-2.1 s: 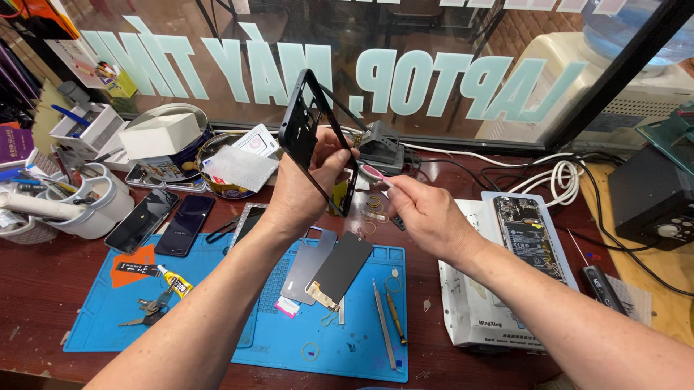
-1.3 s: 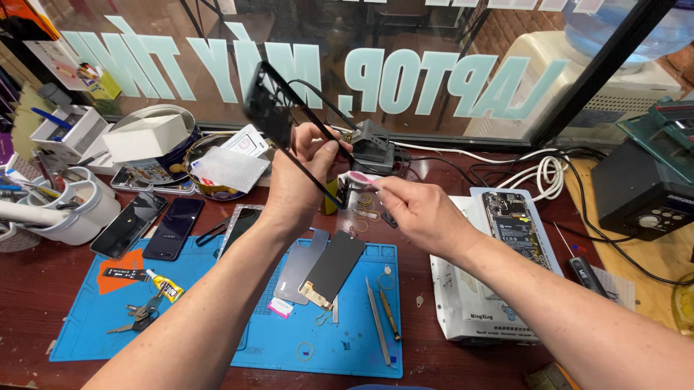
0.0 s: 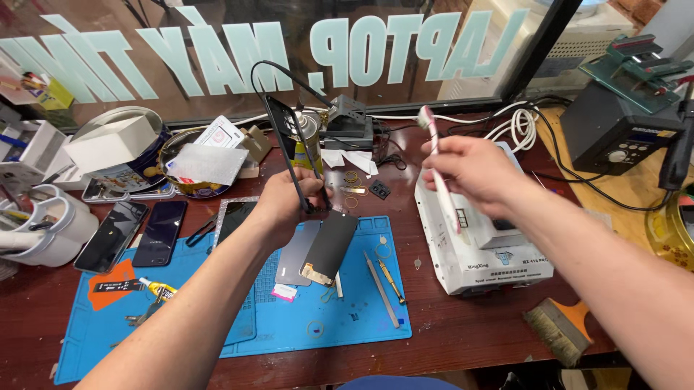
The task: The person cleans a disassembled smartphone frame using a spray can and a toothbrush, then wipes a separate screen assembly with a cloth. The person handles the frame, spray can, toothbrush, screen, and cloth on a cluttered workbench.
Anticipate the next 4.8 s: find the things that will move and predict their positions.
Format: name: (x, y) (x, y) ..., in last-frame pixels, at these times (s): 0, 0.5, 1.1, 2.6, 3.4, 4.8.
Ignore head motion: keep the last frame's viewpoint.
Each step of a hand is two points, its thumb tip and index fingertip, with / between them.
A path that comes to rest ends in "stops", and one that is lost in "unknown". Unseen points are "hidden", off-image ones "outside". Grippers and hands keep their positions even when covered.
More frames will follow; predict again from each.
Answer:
black hollow phone frame: (297, 155) (306, 199) (293, 265) (271, 205) (286, 206) (286, 206)
pink and white toothbrush: (439, 171) (485, 157) (411, 241) (377, 246) stops
phone with black screen and exposed internals: (503, 221) (503, 221) (503, 221) (503, 221) (504, 181) (540, 156)
left hand: (318, 184)/(317, 188) (331, 227)/(333, 228) (279, 287)/(277, 290) (252, 220)/(246, 226) (410, 206)/(411, 207) (532, 141)/(539, 150)
right hand: (431, 162)/(425, 153) (479, 154)/(470, 152) (405, 244)/(410, 243) (394, 233)/(392, 231) (481, 193)/(513, 158) (529, 170)/(536, 121)

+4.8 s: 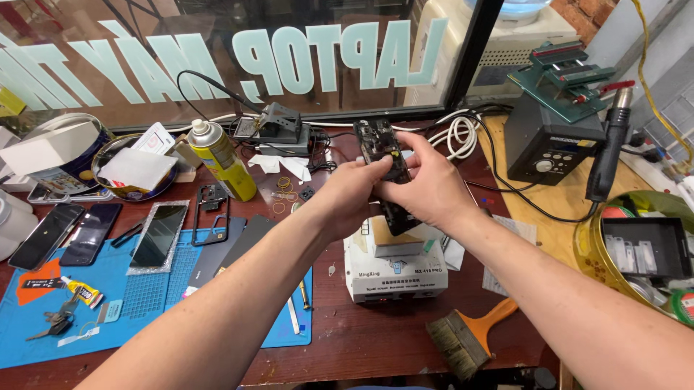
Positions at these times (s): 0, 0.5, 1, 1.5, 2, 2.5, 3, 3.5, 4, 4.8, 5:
phone with black screen and exposed internals: (387, 177) (390, 144) (374, 147) (380, 177) (383, 201) (384, 205) (386, 213) (386, 214) (383, 213) stops
double-edged razor blade: hidden hidden hidden hidden (455, 200) (455, 200) (455, 200) (450, 200) (413, 160) (383, 177) (378, 180)
left hand: (386, 161)/(401, 170) (370, 147)/(372, 153) (365, 154)/(378, 150) (358, 159)/(364, 158) (348, 179)/(355, 180) (357, 201)/(356, 191) (357, 204)/(357, 201) (357, 205)/(364, 207) (356, 210)/(352, 194) (351, 212)/(347, 194) (351, 212)/(346, 195)
right hand: (383, 190)/(397, 141) (399, 163)/(391, 158) (396, 159)/(397, 153) (409, 179)/(401, 182) (467, 222)/(469, 219) (462, 210)/(464, 202) (457, 211)/(459, 196) (449, 209)/(453, 200) (420, 167)/(416, 156) (398, 184)/(402, 179) (393, 187)/(397, 183)

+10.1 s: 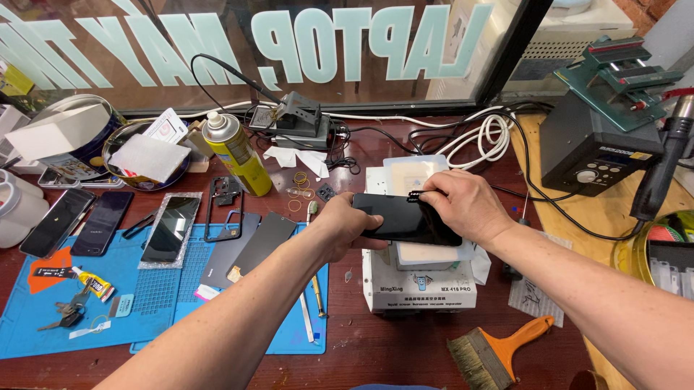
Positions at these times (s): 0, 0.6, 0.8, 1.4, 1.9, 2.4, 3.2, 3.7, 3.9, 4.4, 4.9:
double-edged razor blade: (420, 195) (411, 189) (411, 188) (409, 189) stops
left hand: (382, 218)/(374, 204) (380, 218)/(372, 204) (380, 217)/(371, 203) (377, 217)/(372, 205) (367, 211)/(344, 186) (346, 200)/(326, 191) (338, 229)/(330, 212) (273, 206)/(272, 206) (282, 198)/(275, 186) (286, 198)/(281, 187) (321, 153)/(319, 156)
right hand: (425, 196)/(430, 193) (413, 193)/(420, 191) (414, 193)/(419, 191) (409, 197)/(413, 184) (474, 204)/(483, 222) (477, 270)/(438, 269) (459, 203)/(467, 191) (356, 183)/(358, 173) (350, 173)/(350, 164) (350, 157)/(351, 150) (361, 131)/(359, 128)

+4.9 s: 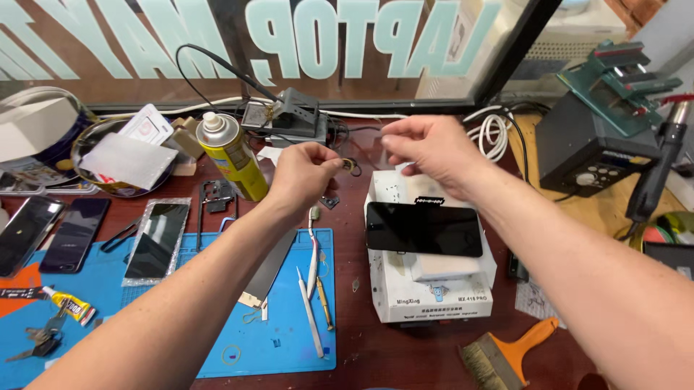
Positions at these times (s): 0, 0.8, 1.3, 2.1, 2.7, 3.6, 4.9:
phone with black screen and exposed internals: (423, 229) (427, 227) (430, 215) (445, 217) (446, 219) (459, 222) (470, 208)
double-edged razor blade: (429, 202) (435, 198) (440, 188) (461, 193) (454, 189) (460, 196) (464, 182)
left hand: (341, 161)/(337, 164) (390, 191)/(382, 207) (395, 193)/(388, 187) (417, 193)/(393, 181) (432, 200)/(402, 181) (445, 205)/(438, 184) (455, 185)/(452, 182)
right hand: (389, 140)/(385, 136) (480, 207)/(476, 203) (479, 203)/(479, 204) (472, 202)/(474, 196) (468, 199)/(466, 193) (473, 206)/(475, 197) (512, 188)/(508, 179)

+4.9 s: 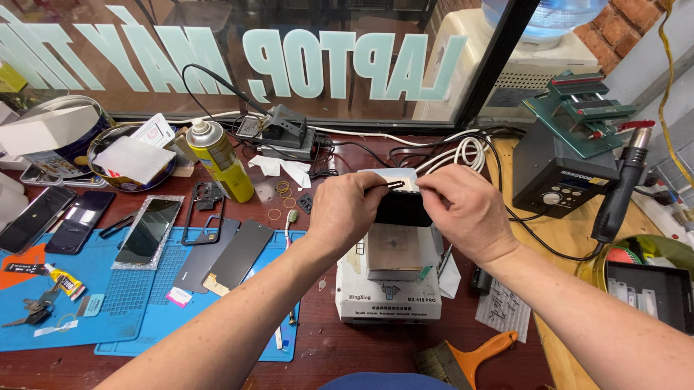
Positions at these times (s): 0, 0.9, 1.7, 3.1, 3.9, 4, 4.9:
right hand: (426, 190)/(422, 182) (411, 200)/(411, 195) (411, 199)/(412, 195) (402, 197)/(408, 198) (402, 198)/(410, 199) (400, 198)/(410, 199) (402, 204)/(407, 205)

